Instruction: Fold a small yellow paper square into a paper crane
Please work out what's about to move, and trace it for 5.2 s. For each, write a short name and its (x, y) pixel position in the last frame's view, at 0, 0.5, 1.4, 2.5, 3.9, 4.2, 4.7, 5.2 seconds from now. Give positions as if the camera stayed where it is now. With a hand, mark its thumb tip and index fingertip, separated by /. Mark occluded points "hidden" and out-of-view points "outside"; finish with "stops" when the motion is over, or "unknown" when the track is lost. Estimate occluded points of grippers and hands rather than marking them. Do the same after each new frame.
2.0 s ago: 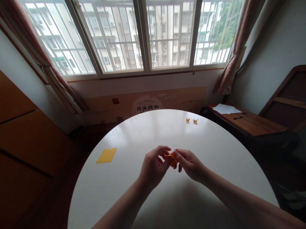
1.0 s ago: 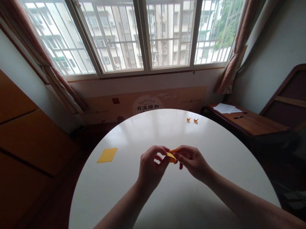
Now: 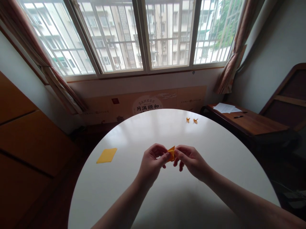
left hand: (173, 153)/(167, 154) (171, 150)/(166, 154) (172, 156)/(164, 148) (165, 155)/(171, 152) (165, 150)/(169, 146) (167, 151)/(170, 145) (167, 150)/(164, 149) (168, 153)/(166, 148)
right hand: (174, 151)/(171, 157) (174, 152)/(171, 149) (169, 157)/(173, 149) (168, 158)/(173, 156) (173, 153)/(172, 153) (172, 152)/(172, 151) (171, 154)/(170, 149) (171, 154)/(170, 149)

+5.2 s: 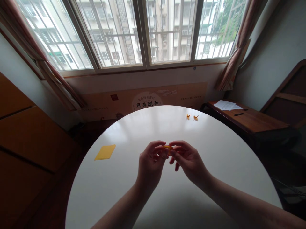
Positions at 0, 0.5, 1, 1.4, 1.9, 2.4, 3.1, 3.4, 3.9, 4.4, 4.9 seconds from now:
folded yellow origami paper: (168, 149) (168, 151) (168, 151) (169, 151) (170, 150) (168, 151) (170, 152) (169, 150) (170, 150) (172, 152) (175, 161)
left hand: (168, 150)/(166, 146) (166, 149)/(166, 147) (166, 148)/(168, 147) (166, 148)/(168, 147) (167, 151)/(167, 147) (163, 148)/(166, 149) (166, 148)/(165, 148) (167, 149)/(165, 146) (168, 148)/(165, 143) (171, 154)/(168, 145) (173, 161)/(172, 152)
right hand: (170, 152)/(169, 147) (170, 153)/(169, 149) (170, 154)/(169, 149) (170, 154)/(170, 149) (172, 153)/(172, 149) (171, 157)/(167, 153) (170, 156)/(170, 149) (170, 154)/(171, 149) (170, 154)/(172, 148) (172, 156)/(173, 150) (175, 164)/(176, 159)

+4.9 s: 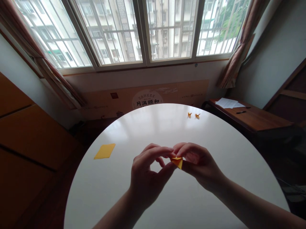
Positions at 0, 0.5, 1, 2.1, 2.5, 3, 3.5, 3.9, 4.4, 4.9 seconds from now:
folded yellow origami paper: (177, 162) (175, 160) (173, 154) (173, 152) (174, 151) (173, 152) (172, 153) stops
left hand: (174, 161)/(174, 152) (174, 159)/(171, 151) (173, 150)/(173, 152) (171, 150)/(172, 154) (170, 153)/(174, 152) (170, 153)/(173, 149) (169, 152)/(171, 149) (170, 151)/(167, 147) (173, 153)/(174, 151) (171, 148)/(173, 150)
right hand: (177, 165)/(178, 159) (179, 162)/(177, 157) (175, 152)/(173, 152) (174, 147)/(173, 156) (176, 147)/(175, 156) (175, 149)/(173, 155) (172, 152)/(174, 151) (169, 155)/(176, 153) (170, 161)/(175, 153) (174, 159)/(177, 154)

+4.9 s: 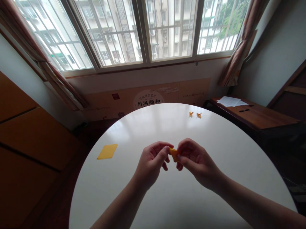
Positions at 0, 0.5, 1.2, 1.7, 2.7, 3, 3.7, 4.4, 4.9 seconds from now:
folded yellow origami paper: (174, 154) (173, 155) (175, 153) (175, 154) (180, 145) (177, 151) stops
left hand: (172, 148)/(174, 149) (170, 147)/(173, 156) (170, 149)/(172, 148) (170, 151)/(173, 157) (176, 153)/(177, 161) (174, 151)/(174, 154) (175, 151)/(175, 156) (175, 155)/(174, 146) (175, 153)/(174, 145)
right hand: (176, 159)/(178, 154) (176, 160)/(176, 155) (177, 156)/(179, 152) (178, 156)/(179, 151) (180, 146)/(178, 148) (176, 150)/(179, 156) (175, 148)/(179, 155) (176, 147)/(177, 147) (177, 147)/(179, 148)

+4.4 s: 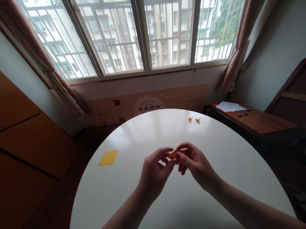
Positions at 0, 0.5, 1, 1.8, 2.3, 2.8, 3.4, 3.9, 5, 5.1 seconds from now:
folded yellow origami paper: (174, 155) (174, 156) (174, 155) (172, 157) (174, 166) (173, 164) (176, 170) (174, 168) (178, 159) (176, 162)
left hand: (175, 160)/(174, 151) (174, 158)/(174, 151) (173, 158)/(174, 153) (170, 159)/(172, 150) (176, 158)/(175, 160) (175, 160)/(174, 164) (171, 168)/(171, 171) (172, 165)/(171, 167) (171, 159)/(171, 160) (176, 164)/(175, 164)
right hand: (176, 153)/(176, 153) (177, 153)/(179, 154) (176, 155)/(177, 155) (171, 161)/(170, 163) (172, 163)/(171, 170) (170, 165)/(172, 171) (174, 171)/(175, 174) (172, 166)/(173, 169) (177, 157)/(179, 161) (176, 159)/(178, 164)

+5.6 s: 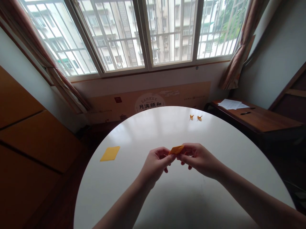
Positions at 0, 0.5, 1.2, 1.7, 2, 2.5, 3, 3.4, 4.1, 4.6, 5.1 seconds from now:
folded yellow origami paper: (176, 150) (175, 153) (181, 146) (176, 148) (177, 149) (178, 149) (175, 155) (175, 157) (171, 149) (174, 156) (175, 156)
left hand: (178, 156)/(174, 158) (173, 163)/(174, 161) (173, 160)/(172, 160) (178, 153)/(176, 162) (179, 155)/(177, 163) (178, 155)/(177, 157) (174, 154)/(174, 156) (175, 155)/(174, 158) (171, 151)/(169, 154) (176, 154)/(174, 157) (177, 154)/(175, 158)
right hand: (176, 156)/(174, 157) (177, 161)/(174, 161) (184, 153)/(180, 153) (176, 154)/(174, 156) (174, 151)/(174, 156) (174, 152)/(174, 156) (174, 151)/(175, 154) (176, 148)/(175, 155) (173, 151)/(173, 153) (174, 154)/(177, 157) (176, 156)/(179, 159)

